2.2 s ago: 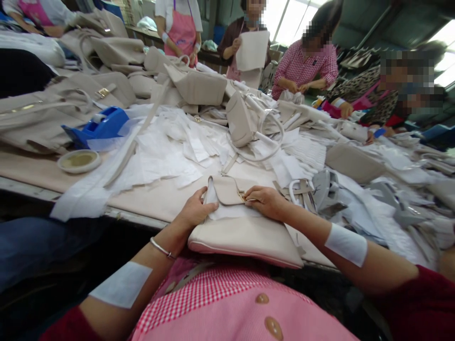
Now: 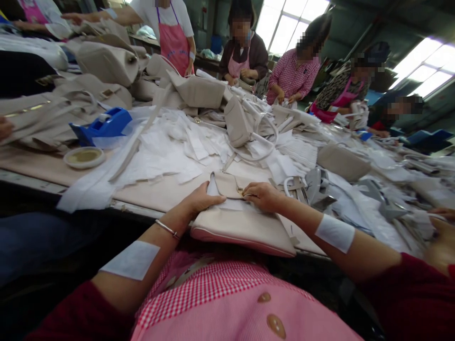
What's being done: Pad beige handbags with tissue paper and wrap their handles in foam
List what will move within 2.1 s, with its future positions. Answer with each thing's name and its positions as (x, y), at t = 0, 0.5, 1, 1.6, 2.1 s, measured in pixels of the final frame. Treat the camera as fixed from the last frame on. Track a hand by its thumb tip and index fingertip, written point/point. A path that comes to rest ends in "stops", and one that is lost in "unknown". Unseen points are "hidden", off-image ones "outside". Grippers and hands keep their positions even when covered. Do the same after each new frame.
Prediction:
left hand: (227, 199)/(213, 184) (224, 204)/(208, 181) (223, 204)/(208, 180) (221, 200)/(211, 182) (222, 183)/(216, 189)
right hand: (245, 197)/(242, 200) (246, 195)/(245, 197) (246, 201)/(245, 205) (246, 205)/(243, 203) (266, 191)/(261, 202)

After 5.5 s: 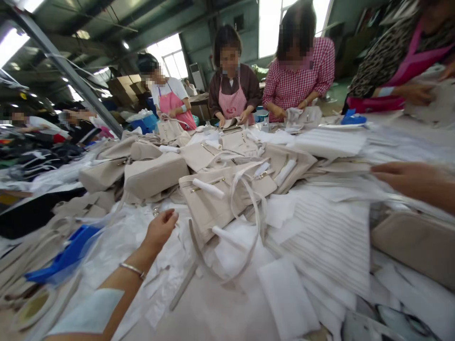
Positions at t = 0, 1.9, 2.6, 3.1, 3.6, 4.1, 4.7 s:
beige handbag with loop handles: (222, 199) outside outside outside outside outside outside
left hand: (179, 212)/(175, 210) outside outside outside outside outside outside

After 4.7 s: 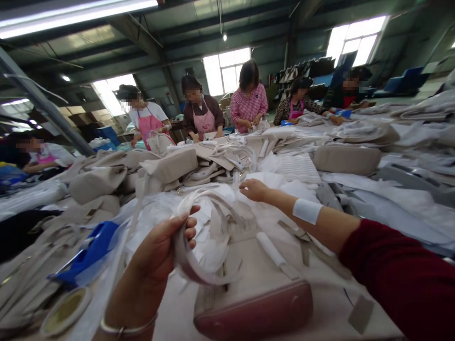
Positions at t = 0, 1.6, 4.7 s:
beige handbag with loop handles: (249, 279) (250, 286) (264, 283)
left hand: (189, 216)/(196, 210) (179, 249)/(176, 246) (252, 311)/(260, 288)

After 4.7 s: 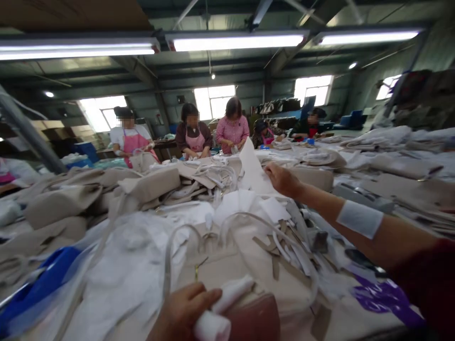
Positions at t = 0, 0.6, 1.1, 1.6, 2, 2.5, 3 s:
beige handbag with loop handles: (227, 294) (220, 324) (219, 321) (218, 319) (223, 316) (230, 331) (237, 335)
white foam padding sheet: (252, 170) (194, 302) (204, 287) (205, 291) (219, 285) stops
left hand: (214, 324)/(223, 299) outside/(220, 320) (198, 280)/(200, 264) unknown
right hand: (267, 174)/(266, 174) (238, 290)/(242, 295) (228, 293)/(226, 302) (245, 298)/(242, 281) (268, 286)/(267, 269) (268, 292)/(266, 277) (255, 282)/(256, 280)

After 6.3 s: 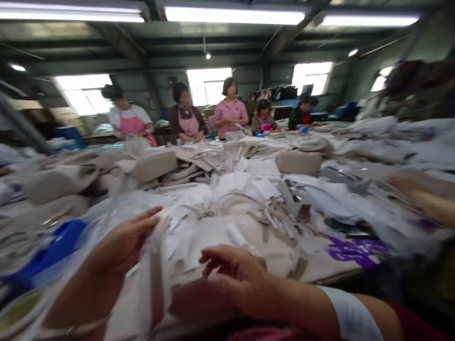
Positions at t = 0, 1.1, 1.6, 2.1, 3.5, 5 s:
beige handbag with loop handles: (210, 265) (215, 307) (205, 297) (202, 279) (209, 296) (204, 306)
thin white handle wrapping strip: (155, 265) (189, 255) (135, 233) outside (167, 247) (181, 248)
left hand: (163, 220)/(167, 212) (196, 265)/(200, 270) (131, 248)/(143, 258) outside/(58, 232) (184, 269)/(186, 261) (185, 283)/(187, 284)
right hand: (205, 284)/(199, 257) (182, 236)/(177, 237) (168, 199)/(153, 198) (182, 214)/(192, 217) (202, 255)/(197, 260) (187, 297)/(192, 301)

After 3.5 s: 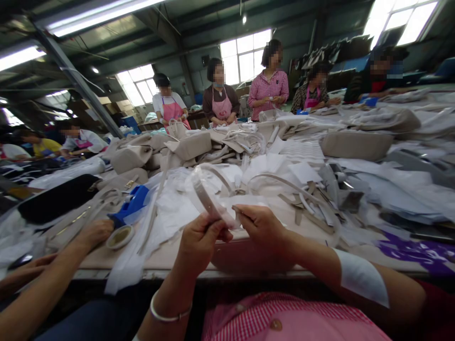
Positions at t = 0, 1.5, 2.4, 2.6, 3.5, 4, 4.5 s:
beige handbag with loop handles: (245, 244) (241, 250) (242, 250) (241, 252) (242, 248) (240, 235) (240, 226)
thin white handle wrapping strip: (212, 204) (222, 206) (221, 207) (223, 206) (221, 202) (217, 194) (220, 189)
left hand: (227, 220)/(227, 216) (227, 231)/(227, 233) (227, 230)/(231, 236) (229, 237)/(233, 244) (228, 221)/(227, 228) (225, 207)/(226, 210) (219, 192)/(216, 201)
right hand: (239, 215)/(234, 219) (228, 240)/(231, 245) (228, 230)/(236, 239) (227, 222)/(234, 229) (221, 214)/(230, 219) (223, 201)/(233, 211) (222, 204)/(223, 208)

